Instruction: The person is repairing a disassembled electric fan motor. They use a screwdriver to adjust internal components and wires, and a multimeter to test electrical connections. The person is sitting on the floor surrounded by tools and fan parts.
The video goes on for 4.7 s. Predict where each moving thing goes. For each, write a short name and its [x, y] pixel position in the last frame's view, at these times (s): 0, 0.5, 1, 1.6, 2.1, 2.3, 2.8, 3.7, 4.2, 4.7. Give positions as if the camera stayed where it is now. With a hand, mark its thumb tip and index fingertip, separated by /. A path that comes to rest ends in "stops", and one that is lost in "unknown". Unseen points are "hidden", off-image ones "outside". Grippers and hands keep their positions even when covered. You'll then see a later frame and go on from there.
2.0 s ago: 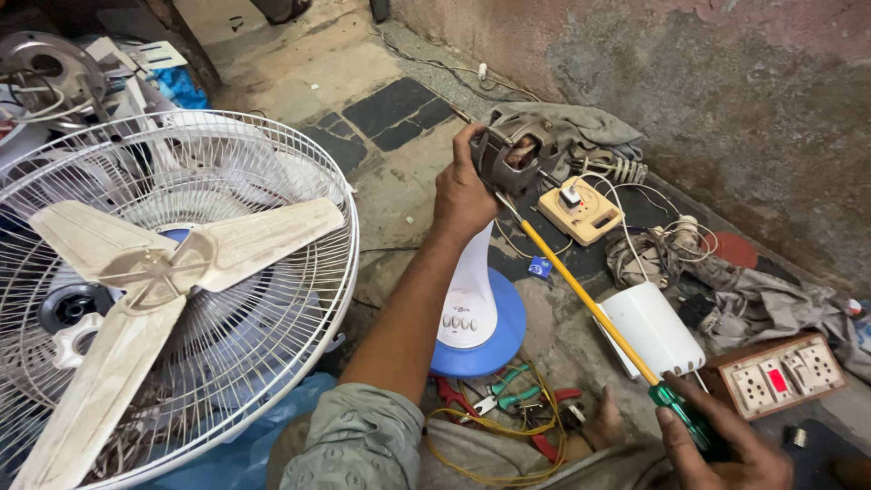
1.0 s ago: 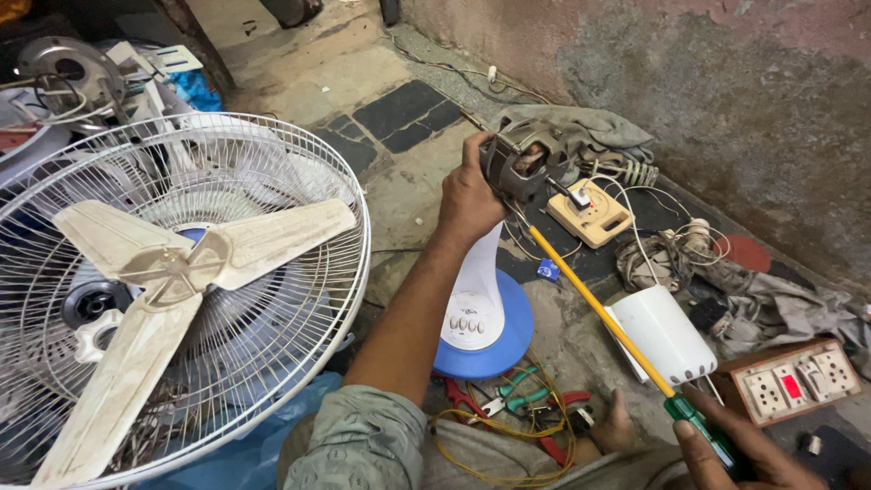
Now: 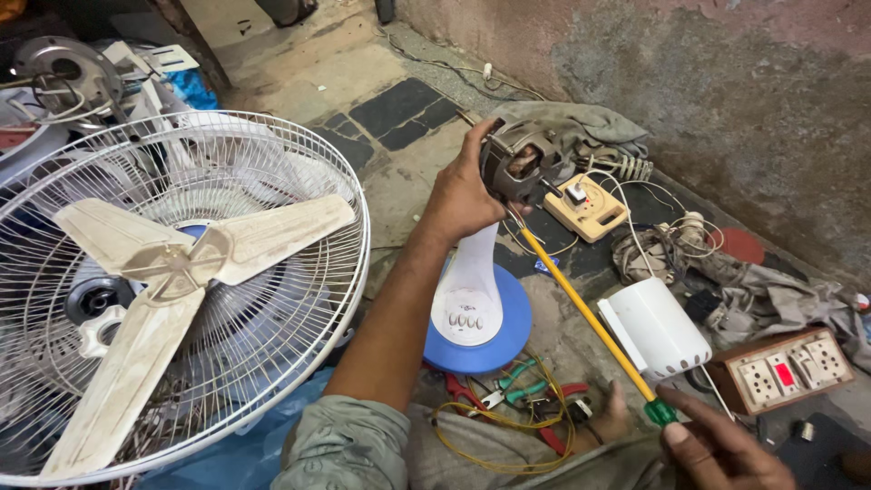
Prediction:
long yellow screwdriver with green handle: [614, 350] [616, 348] [630, 352] [636, 365] [623, 351] [659, 373] [677, 336] [672, 324] [679, 274] [597, 289]
grey metal fan motor: [519, 163] [520, 165] [524, 171] [527, 183] [518, 189] [530, 192] [539, 178] [531, 166] [517, 155] [475, 132]
white fan stand with blue base: [470, 298] [471, 301] [471, 300] [481, 311] [502, 314] [501, 318] [502, 317] [497, 310] [492, 303] [488, 292]
left hand: [530, 215]/[489, 117] [533, 215]/[490, 121] [535, 219]/[493, 134] [539, 229]/[495, 144] [539, 236]/[485, 158] [547, 241]/[493, 160] [549, 222]/[500, 150] [544, 210]/[488, 132] [531, 192]/[472, 115] [506, 164]/[439, 115]
right hand: [677, 432]/[676, 401] [665, 436]/[668, 403] [700, 430]/[685, 398] [694, 448]/[676, 393] [697, 475]/[681, 407] [717, 441]/[714, 429] [768, 415]/[766, 392] [784, 411]/[767, 379] [792, 352]/[775, 324] [706, 329]/[708, 303]

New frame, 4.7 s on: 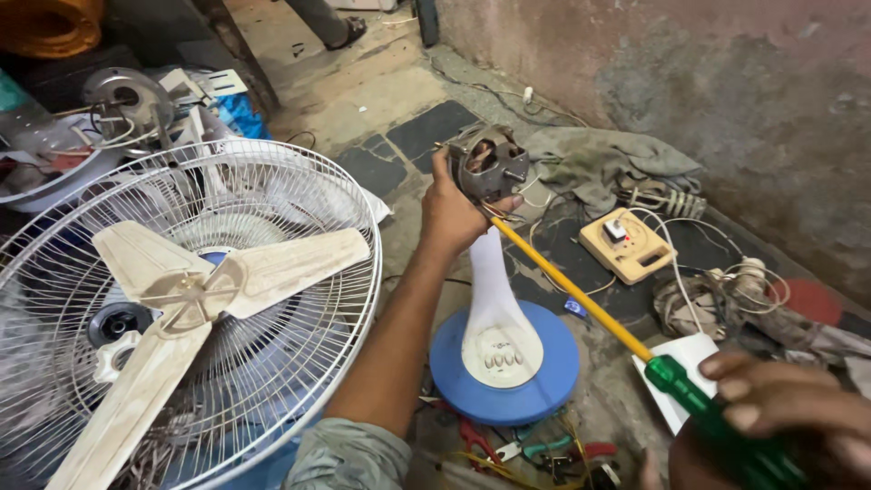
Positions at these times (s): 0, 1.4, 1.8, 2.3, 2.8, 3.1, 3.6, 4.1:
long yellow screwdriver with green handle: [619, 332] [556, 412] [614, 394] [708, 468] outside outside outside outside
grey metal fan motor: [489, 166] [486, 173] [498, 175] [526, 231] [617, 295] [572, 354] [560, 342] [560, 358]
white fan stand with blue base: [498, 331] [495, 314] [493, 331] [495, 352] [414, 293] [412, 268] [411, 280] [411, 280]
left hand: [520, 200]/[452, 147] [520, 215]/[456, 155] [536, 213]/[468, 152] [557, 264]/[492, 191] [592, 322]/[618, 240] [536, 363]/[588, 331] [534, 347]/[573, 313] [494, 370]/[501, 333]
right hand: [743, 389]/[746, 358] [635, 454]/[651, 434] [630, 452]/[647, 433] outside/[683, 481] outside outside outside outside

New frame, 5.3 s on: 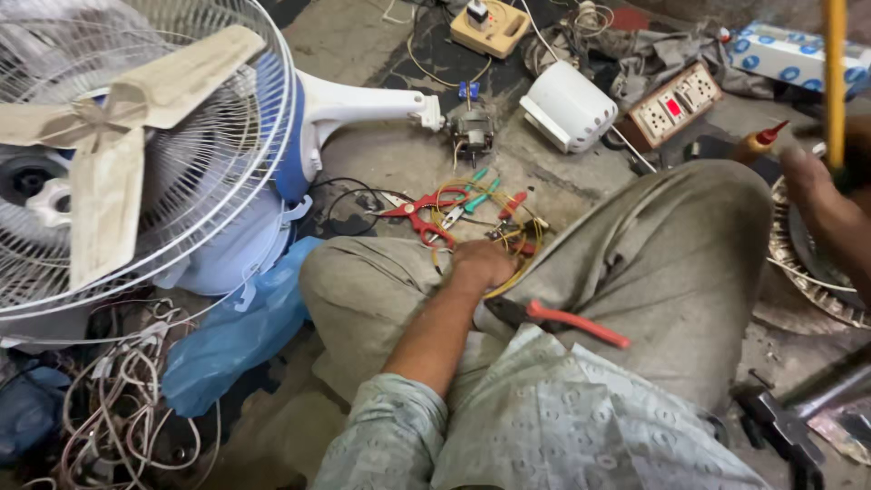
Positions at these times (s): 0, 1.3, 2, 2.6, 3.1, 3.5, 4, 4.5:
long yellow screwdriver with green handle: [834, 88] [670, 350] [760, 249] [757, 308] hidden hidden hidden hidden
large red-handled pliers: [538, 314] [538, 314] [538, 314] [546, 335] [546, 341] [531, 336] [559, 344] [559, 344]
left hand: [518, 258]/[496, 258] [447, 181]/[451, 174] [548, 222]/[557, 211] [524, 324]/[527, 299] [541, 344]/[540, 307] [540, 351]/[536, 311] [600, 268]/[631, 243] [525, 176]/[533, 163]
right hand: [788, 157]/[789, 170] [658, 385]/[659, 367] [806, 323]/[819, 312] [712, 321]/[717, 313] [696, 356]/[704, 348] [695, 369]/[705, 360] [738, 334]/[758, 314] [610, 250]/[580, 259]

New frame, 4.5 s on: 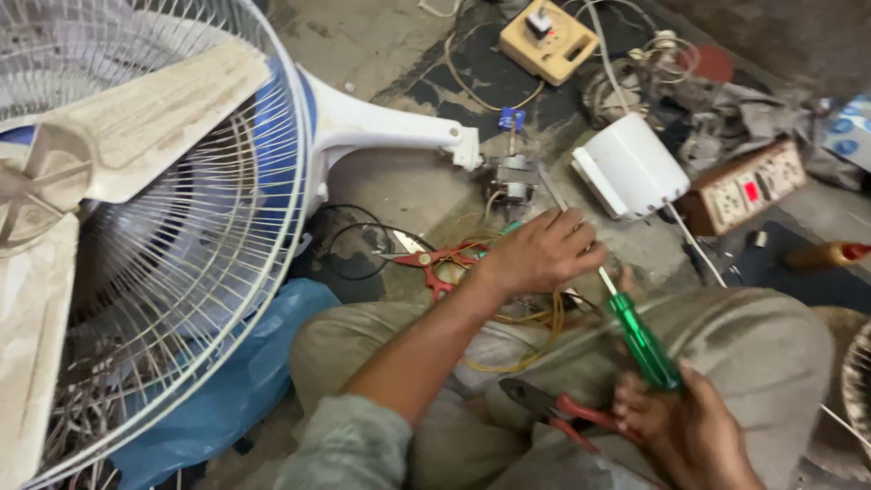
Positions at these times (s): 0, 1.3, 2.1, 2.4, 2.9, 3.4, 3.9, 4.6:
green-handled screwdriver with bare steel shaft: [619, 299] [611, 249] [607, 238] [604, 236] [602, 227] [590, 235] [586, 236] [582, 225]
large red-handled pliers: [562, 411] [812, 405] [814, 407] [814, 409] [818, 406] [700, 398] [718, 400] [843, 398]
left hand: [580, 259]/[594, 247] [564, 231]/[574, 221] [557, 225]/[573, 210] [555, 224]/[572, 208] [549, 218]/[571, 204] [548, 220]/[563, 209] [546, 222]/[562, 209] [537, 211]/[554, 203]
right hand: [666, 366]/[624, 362] [810, 432]/[777, 398] [813, 437]/[762, 378] [810, 431]/[766, 380] [803, 434]/[765, 393] [673, 434]/[674, 393] [681, 428]/[685, 401] [732, 378]/[739, 349]

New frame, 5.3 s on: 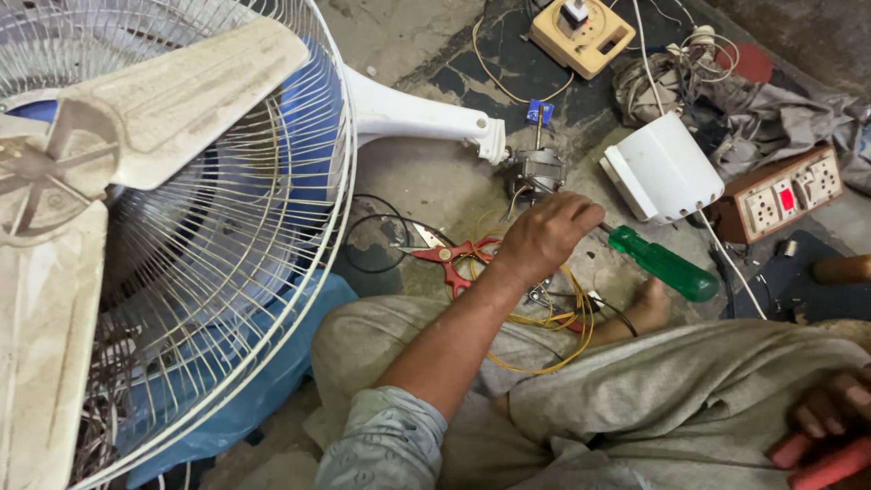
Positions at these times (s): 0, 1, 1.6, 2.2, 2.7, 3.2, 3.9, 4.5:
green-handled screwdriver with bare steel shaft: [623, 240] [622, 218] [625, 228] [624, 227] [624, 225] [618, 219] [627, 233] [628, 224]
large red-handled pliers: [823, 460] [823, 454] [829, 450] [826, 451] [827, 447] [722, 332] [829, 441] [834, 443]
left hand: [576, 223]/[595, 212] [574, 209]/[588, 201] [572, 213]/[595, 203] [575, 209]/[593, 200] [574, 210]/[594, 199] [567, 213]/[578, 203] [576, 219]/[594, 211] [577, 215]/[595, 203]
right hand: outside [870, 381]/[865, 394] outside/[864, 404] [869, 378]/[857, 403] outside/[860, 406] [866, 363]/[854, 372] outside/[848, 338] outside

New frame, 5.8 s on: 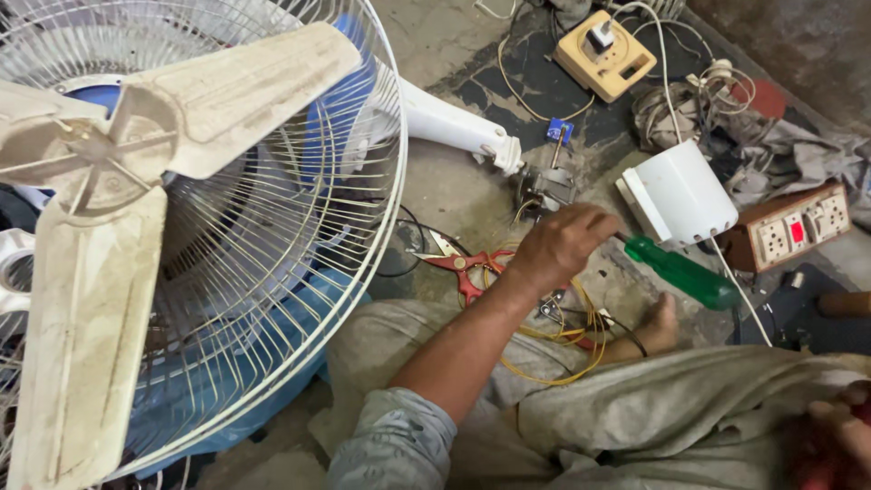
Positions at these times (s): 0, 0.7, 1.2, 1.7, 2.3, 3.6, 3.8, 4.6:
green-handled screwdriver with bare steel shaft: [640, 249] [635, 243] [630, 239] [619, 246] [630, 256] [466, 268] [472, 262] [476, 264]
large red-handled pliers: [847, 429] [830, 478] [824, 474] [756, 369] [795, 451] [580, 343] stops
left hand: [584, 235]/[612, 224] [588, 230]/[605, 219] [585, 222]/[600, 215] [578, 234]/[595, 225] [589, 240]/[604, 230] [472, 242]/[477, 245] [474, 248]/[478, 250] [478, 254]/[482, 256]
right hand: outside/[859, 415] outside/[845, 426] [750, 401]/[758, 394] [719, 369]/[751, 360] [786, 410]/[779, 388] outside outside outside

